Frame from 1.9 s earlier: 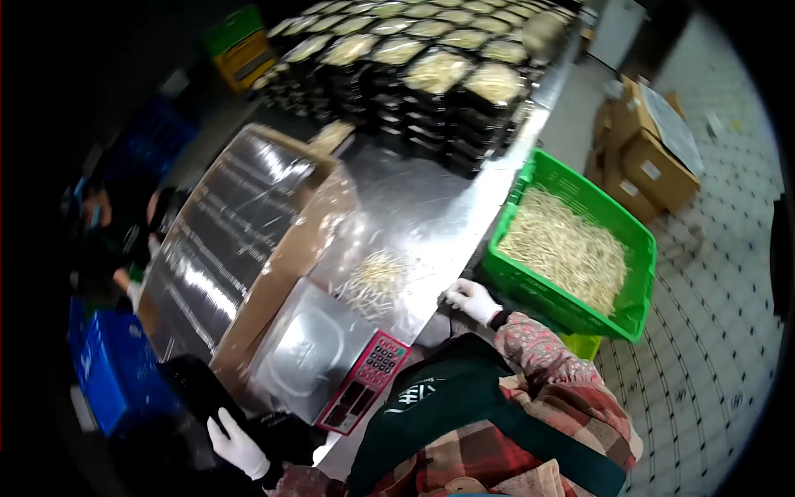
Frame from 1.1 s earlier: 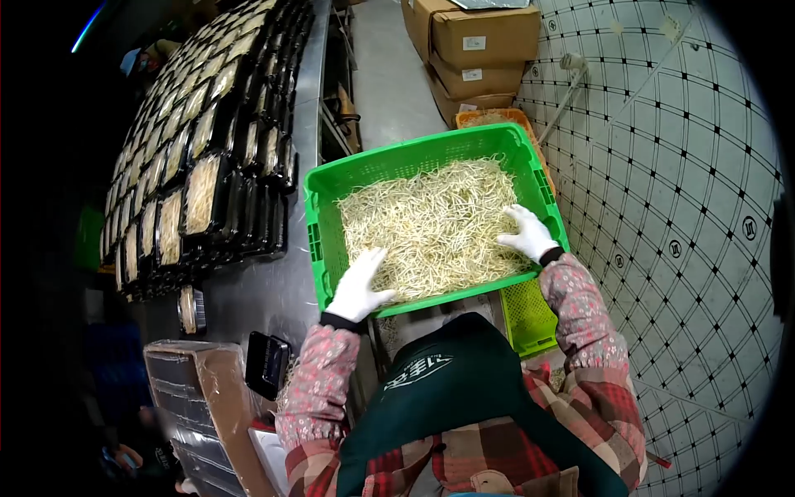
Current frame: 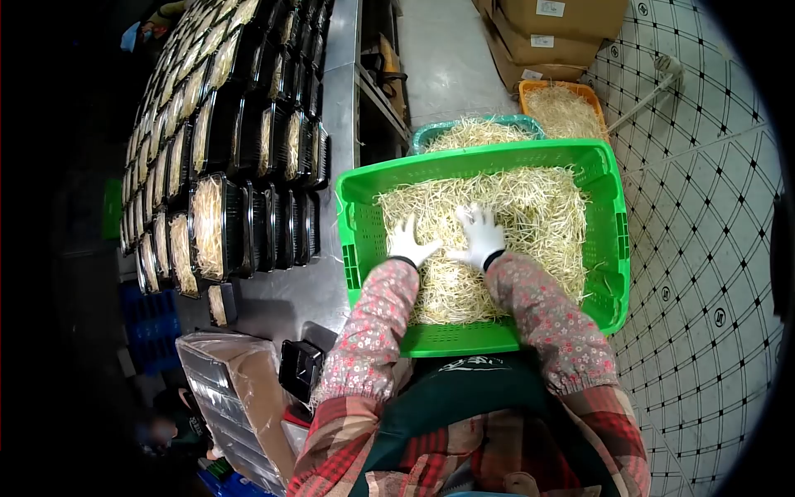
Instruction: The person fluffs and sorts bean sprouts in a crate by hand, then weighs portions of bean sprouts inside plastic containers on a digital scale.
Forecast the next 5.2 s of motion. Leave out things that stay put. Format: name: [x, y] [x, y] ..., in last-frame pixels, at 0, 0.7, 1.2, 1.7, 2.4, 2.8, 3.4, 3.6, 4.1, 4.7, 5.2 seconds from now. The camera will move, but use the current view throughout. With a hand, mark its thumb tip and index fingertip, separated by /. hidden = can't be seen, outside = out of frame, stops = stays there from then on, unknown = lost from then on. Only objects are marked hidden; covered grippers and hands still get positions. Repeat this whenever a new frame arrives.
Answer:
bunch of bean sprouts: hidden hidden hidden hidden hidden hidden [454, 267] [450, 288] [464, 259] [468, 264] [470, 276]
left hand: [439, 248]/[412, 216] [438, 305]/[443, 288] [490, 228]/[487, 212] [498, 230]/[486, 201] [517, 283]/[517, 240] [465, 284]/[470, 267] [428, 298]/[424, 258] [427, 314]/[418, 261] [447, 309]/[460, 273] [468, 283]/[455, 254] [453, 295]/[449, 265]
right hand: [456, 254]/[464, 214] [450, 304]/[441, 282] [521, 191]/[532, 172] [521, 197]/[525, 180] [544, 198]/[561, 171] [507, 247]/[503, 232] [499, 278]/[486, 250] [490, 301]/[475, 255] [483, 256]/[467, 214] [477, 278]/[481, 235] [493, 282]/[480, 245]

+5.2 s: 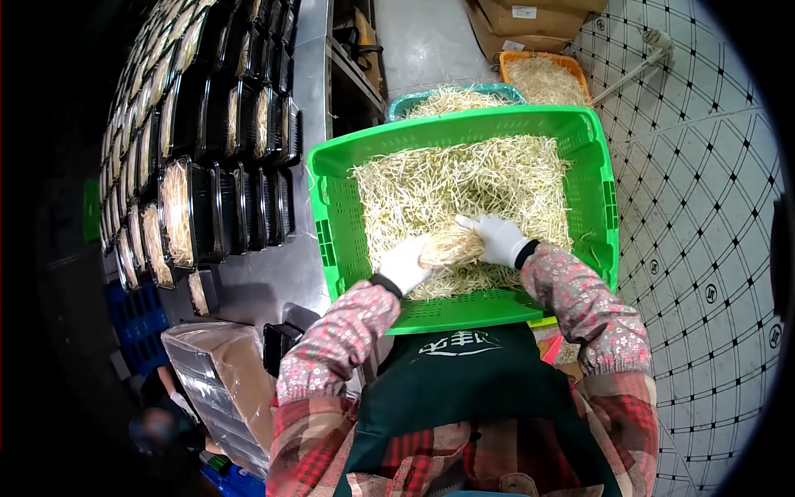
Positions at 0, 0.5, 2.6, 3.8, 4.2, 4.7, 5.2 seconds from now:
black plastic tray: [281, 345] [281, 345] [291, 334] [295, 452] [292, 465] stops
bunch of bean sprouts: [451, 247] [444, 246] [460, 212] [294, 455] [292, 465] [292, 451] [288, 454]
left hand: [433, 268]/[428, 236] [408, 281]/[409, 249] [293, 364]/[294, 365] [297, 454]/[281, 455] [292, 481]/[279, 478] [302, 451]/[283, 450] [300, 451]/[277, 457]
right hand: [475, 254]/[460, 215] [482, 239]/[473, 208] [459, 222]/[449, 196] [308, 458]/[293, 454] [264, 449]/[242, 440] [294, 438]/[276, 434] [259, 449]/[257, 446]

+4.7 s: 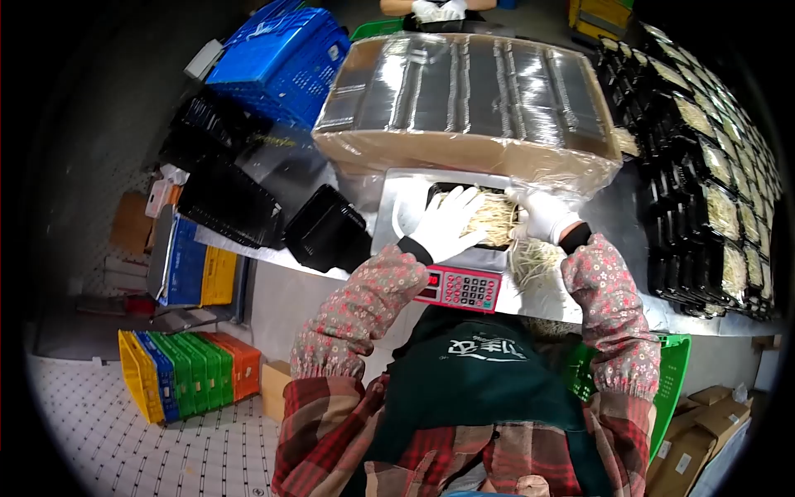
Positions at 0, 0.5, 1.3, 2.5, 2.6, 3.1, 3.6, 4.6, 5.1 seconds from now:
clear plastic lid: hidden hidden hidden hidden hidden hidden [534, 89] [476, 204] [481, 209]
left hand: [481, 234]/[479, 197] [489, 237]/[469, 182] [484, 232]/[484, 191] [479, 225]/[476, 189] [481, 221]/[481, 193] [489, 228]/[484, 190] [472, 206]/[462, 172] [356, 202]/[345, 183] [444, 201]/[439, 186]
right hand: [513, 238]/[509, 200] [548, 204]/[546, 197] [518, 246]/[517, 222] [511, 205]/[501, 185] [496, 199]/[497, 182] [521, 145]/[527, 130] [562, 129]/[562, 120] [516, 213]/[504, 180] [521, 195]/[520, 180]

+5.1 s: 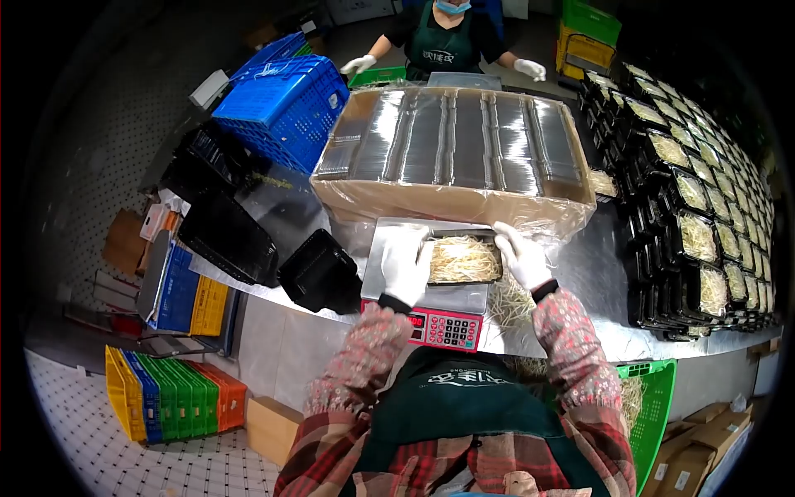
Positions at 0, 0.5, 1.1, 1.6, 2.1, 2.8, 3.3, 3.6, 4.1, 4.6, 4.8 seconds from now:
black plastic tray: [462, 258] [457, 258] [458, 259] [458, 257] [454, 258] [607, 226] [607, 214] stops
black plastic tray: [318, 270] [318, 270] [318, 270] [318, 270] [318, 270] [318, 270] [318, 270] [318, 268] [314, 262] [379, 212] [411, 235]
clear plastic lid: [462, 256] [457, 257] [457, 258] [459, 256] [456, 256] [608, 225] [607, 213] stops
bunch of bean sprouts: [462, 261] [457, 261] [458, 262] [458, 258] [452, 263] [607, 226] [607, 214] stops
left hand: [429, 249]/[424, 235] [423, 243]/[423, 235] [422, 242]/[420, 237] [422, 275]/[421, 279] [470, 288]/[478, 298] [512, 285]/[514, 299] [393, 268]/[365, 248] [327, 276]/[317, 274] [328, 273]/[320, 275] [389, 230]/[385, 220] [427, 259]/[431, 252]
right hand: [498, 242]/[498, 228] [483, 232]/[485, 237] [485, 232]/[490, 235] [495, 273]/[500, 279] [445, 242]/[453, 227] [612, 241]/[613, 248] [622, 239]/[615, 239] [600, 275]/[597, 272] [449, 300]/[449, 284] [519, 282]/[540, 268] [583, 265]/[588, 267]

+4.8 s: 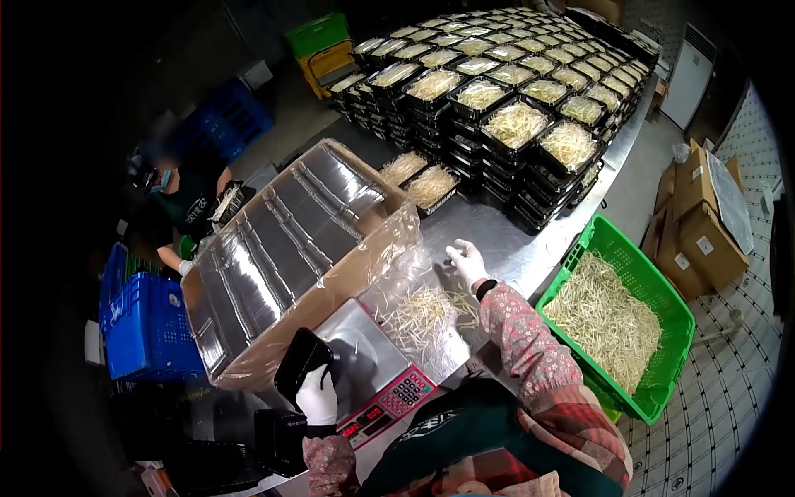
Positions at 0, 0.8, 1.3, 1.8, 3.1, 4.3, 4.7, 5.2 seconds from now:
left hand: [326, 374]/[324, 367] [324, 353]/[318, 343] [333, 364]/[328, 355] [343, 372]/[339, 364] [569, 333]/[568, 292] [635, 321]/[639, 306] [638, 322]/[642, 311] [648, 321]/[649, 316]
right hand: [445, 248]/[453, 242] [439, 195]/[450, 207] [396, 184]/[391, 165] [415, 195]/[420, 168] [661, 376]/[683, 376] [654, 317]/[656, 319] [652, 317]/[657, 321] [642, 327]/[651, 327]

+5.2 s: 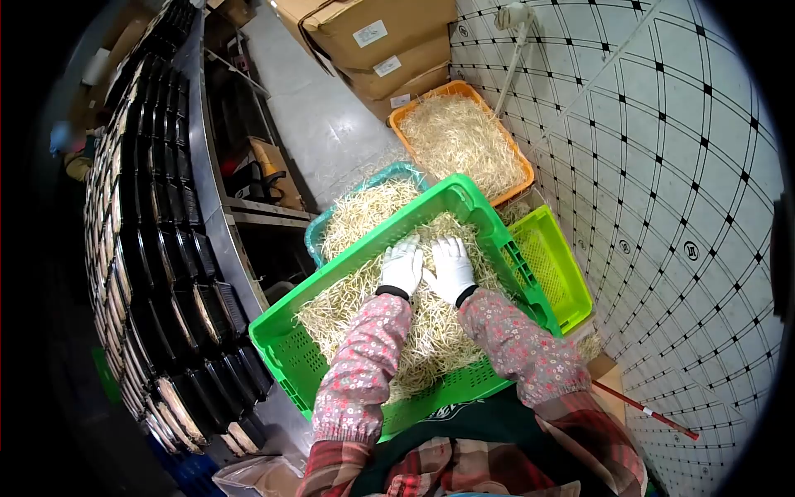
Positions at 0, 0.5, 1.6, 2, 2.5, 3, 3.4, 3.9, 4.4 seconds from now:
bunch of bean sprouts: hidden hidden [430, 236] [375, 176] [404, 236] [417, 265] [405, 275] [357, 338] [350, 373]
left hand: [420, 252]/[417, 236] [422, 265]/[419, 248] [413, 273]/[391, 251] [392, 305]/[373, 287] [417, 313]/[401, 294] [416, 306]/[398, 299] [378, 286]/[400, 274] [353, 360]/[365, 335] [344, 405]/[340, 392]
right hand: [424, 268]/[435, 240] [460, 252]/[458, 223] [421, 235]/[423, 232] [369, 172]/[368, 161] [426, 237]/[443, 232] [408, 255]/[429, 237] [410, 288]/[413, 262] [386, 377]/[363, 340] [406, 397]/[381, 382]

